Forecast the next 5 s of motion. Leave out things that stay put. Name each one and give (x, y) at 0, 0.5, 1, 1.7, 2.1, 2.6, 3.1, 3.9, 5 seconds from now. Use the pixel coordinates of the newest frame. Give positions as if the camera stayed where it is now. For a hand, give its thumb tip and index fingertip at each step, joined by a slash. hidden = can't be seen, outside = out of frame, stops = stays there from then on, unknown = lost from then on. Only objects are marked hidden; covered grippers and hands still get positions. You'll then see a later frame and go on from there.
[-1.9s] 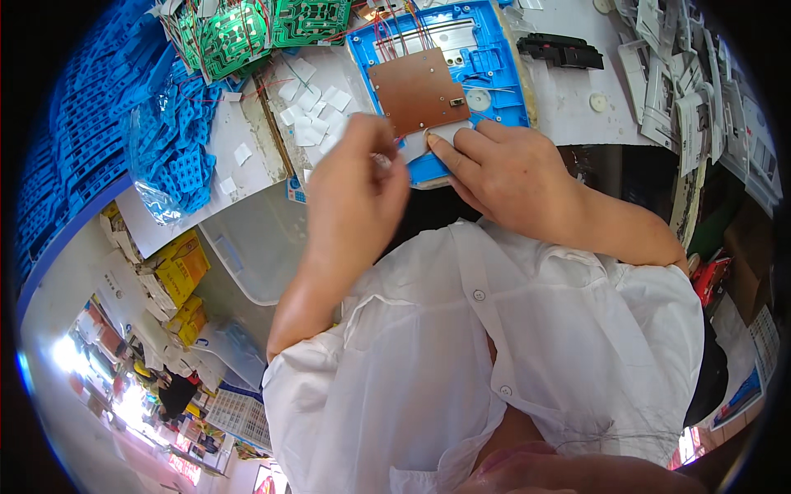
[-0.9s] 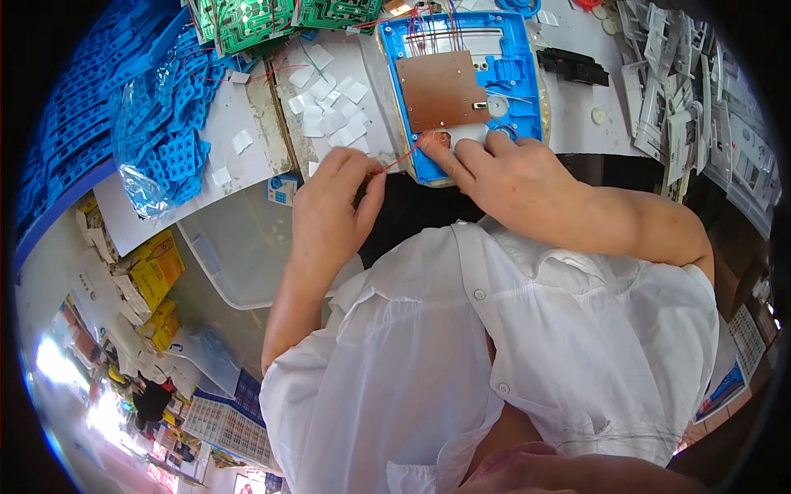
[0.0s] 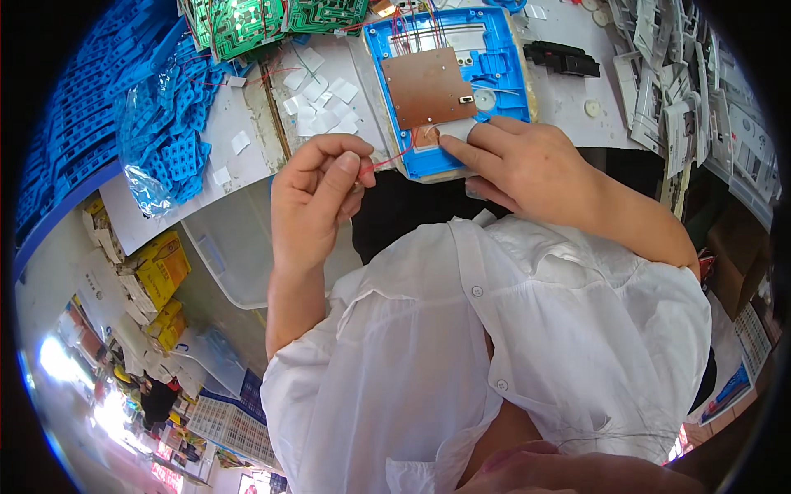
left hand: (347, 160)/(363, 149) (389, 184)/(393, 151) (475, 202)/(475, 163) (471, 167)/(487, 149) (459, 175)/(498, 155) (466, 176)/(514, 154) (475, 176)/(518, 152) (452, 123)/(446, 71) (440, 126)/(459, 73)
right hand: (479, 186)/(431, 132) (477, 187)/(438, 145) (509, 177)/(512, 160) (520, 163)/(522, 152) (522, 161)/(526, 153) (529, 156)/(530, 150) (535, 142)/(534, 132) (445, 41)/(455, 36) (474, 41)/(471, 32)

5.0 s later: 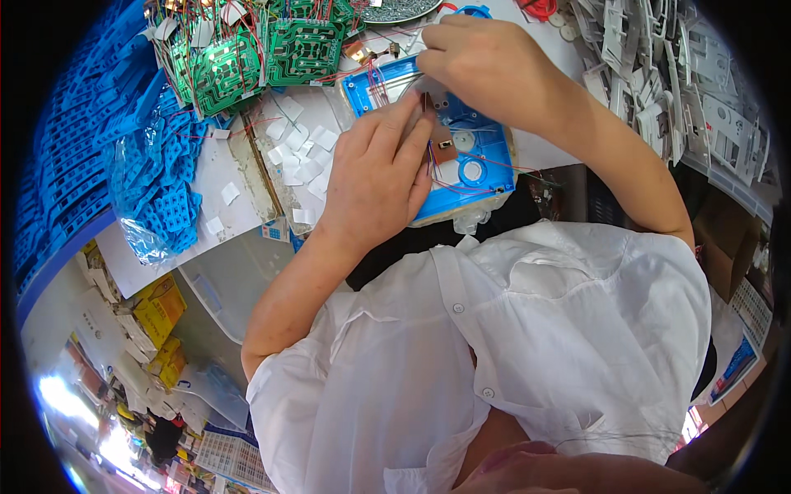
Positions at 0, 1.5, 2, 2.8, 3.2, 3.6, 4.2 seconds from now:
left hand: (419, 165)/(433, 112) (423, 161)/(430, 111) (379, 71)/(361, 59) (350, 84)/(339, 78) (397, 80)/(396, 56) (398, 81)/(397, 67) (392, 81)/(392, 71)
right hand: (445, 76)/(441, 67) (453, 114)/(451, 96) (465, 122)/(452, 105) (391, 62)/(377, 54) (421, 71)/(426, 58) (430, 75)/(431, 59) (409, 143)/(408, 134)

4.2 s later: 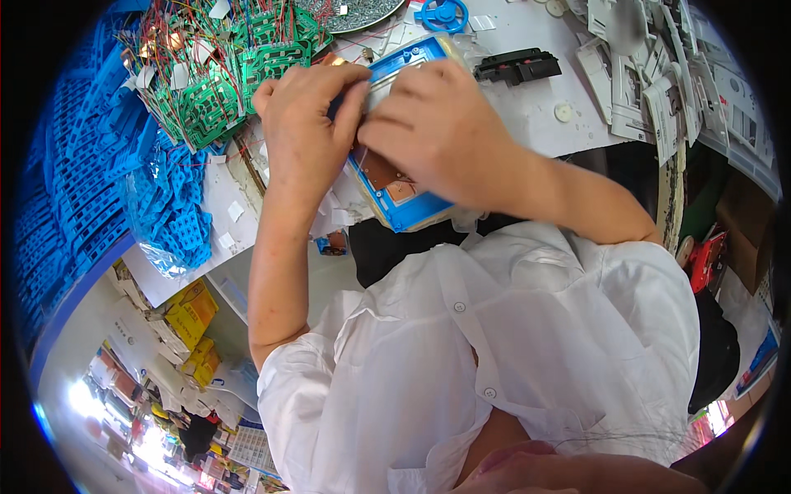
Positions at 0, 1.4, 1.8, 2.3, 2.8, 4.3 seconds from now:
left hand: (368, 89)/(365, 79) (403, 101)/(399, 92) (400, 93)/(396, 87) (390, 95)/(386, 89) (392, 93)/(383, 90) (379, 157)/(400, 121)
right hand: (390, 151)/(387, 142) (432, 241)/(434, 239) (434, 230)/(436, 226) (426, 145)/(422, 119) (419, 145)/(418, 112) (436, 152)/(438, 119)

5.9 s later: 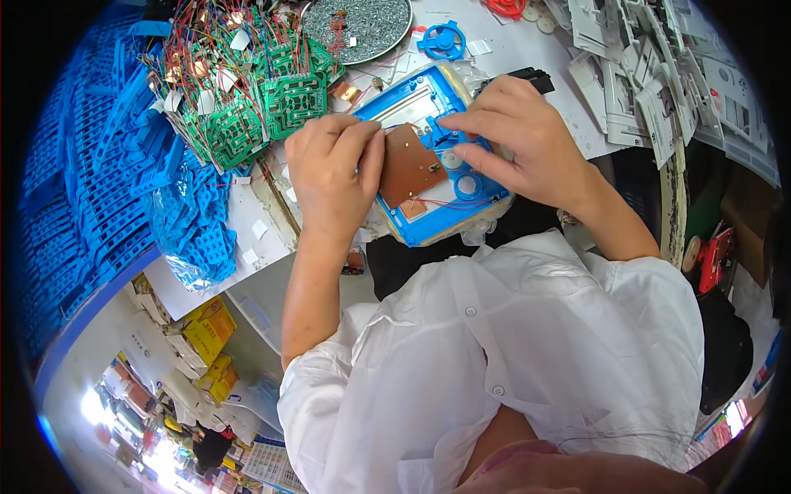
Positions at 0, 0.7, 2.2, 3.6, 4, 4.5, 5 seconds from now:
left hand: (379, 135)/(377, 130) (395, 185)/(394, 175) (384, 225)/(389, 214) (364, 138)/(353, 128) (373, 134)/(368, 130) (374, 140)/(369, 135) (371, 143)/(367, 137)
right hand: (462, 156)/(454, 133) (462, 157)/(450, 126) (504, 142)/(493, 127) (369, 126)/(361, 115) (412, 142)/(365, 114) (414, 132)/(372, 111) (406, 127)/(387, 116)

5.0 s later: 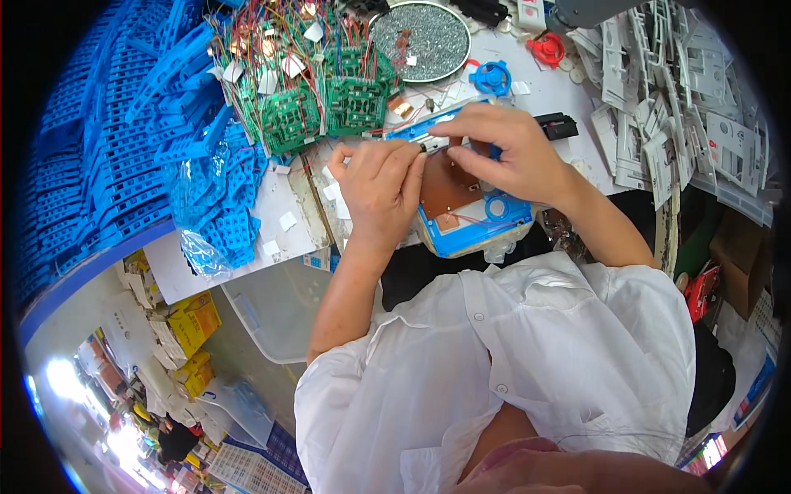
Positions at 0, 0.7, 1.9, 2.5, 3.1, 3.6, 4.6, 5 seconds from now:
long black plastic mechanism: hidden hidden (469, 173) (464, 171) (468, 169) (467, 167) (470, 133) (460, 170)
left hand: (419, 158)/(418, 152) (421, 155)/(419, 149) (401, 168)/(400, 161) (429, 182)/(433, 172) (431, 186)/(438, 174) (428, 186)/(434, 175) (402, 172)/(402, 163) (410, 163)/(408, 155)
right hand: (457, 150)/(442, 136) (484, 111)/(473, 89) (487, 156)/(459, 144) (491, 184)/(474, 146) (470, 144)/(473, 138) (468, 100)/(469, 73) (501, 152)/(497, 117) (488, 181)/(475, 149)

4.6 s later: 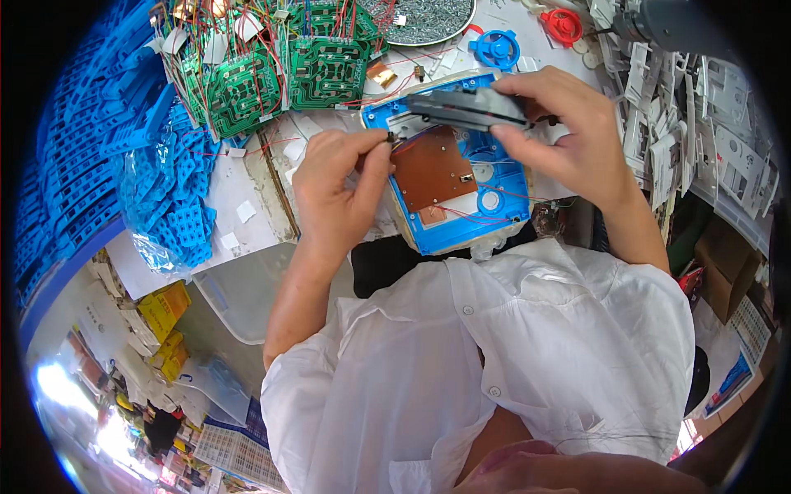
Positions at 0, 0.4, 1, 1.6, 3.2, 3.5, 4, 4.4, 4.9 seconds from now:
long black plastic mechanism: (470, 110) (453, 154) (448, 165) (449, 175) (446, 180) (447, 178) stops
gray electric screwdriver: (686, 23) (686, 23) (686, 23) (686, 23) (686, 23) (686, 23) (686, 23) (677, 56) (639, 132)
left hand: (380, 151)/(381, 140) (391, 142)/(389, 132) (406, 162)/(411, 149) (411, 175)/(414, 167) (419, 164)/(408, 167) (424, 142)/(411, 144) (446, 10)/(433, 18) (460, 55)/(443, 57) (431, 162)/(432, 157)
right hand: (506, 136)/(505, 95) (485, 168)/(474, 130) (477, 179)/(450, 127) (475, 180)/(449, 159) (491, 183)/(447, 159) (471, 197)/(445, 138) (485, 186)/(468, 126) unknown

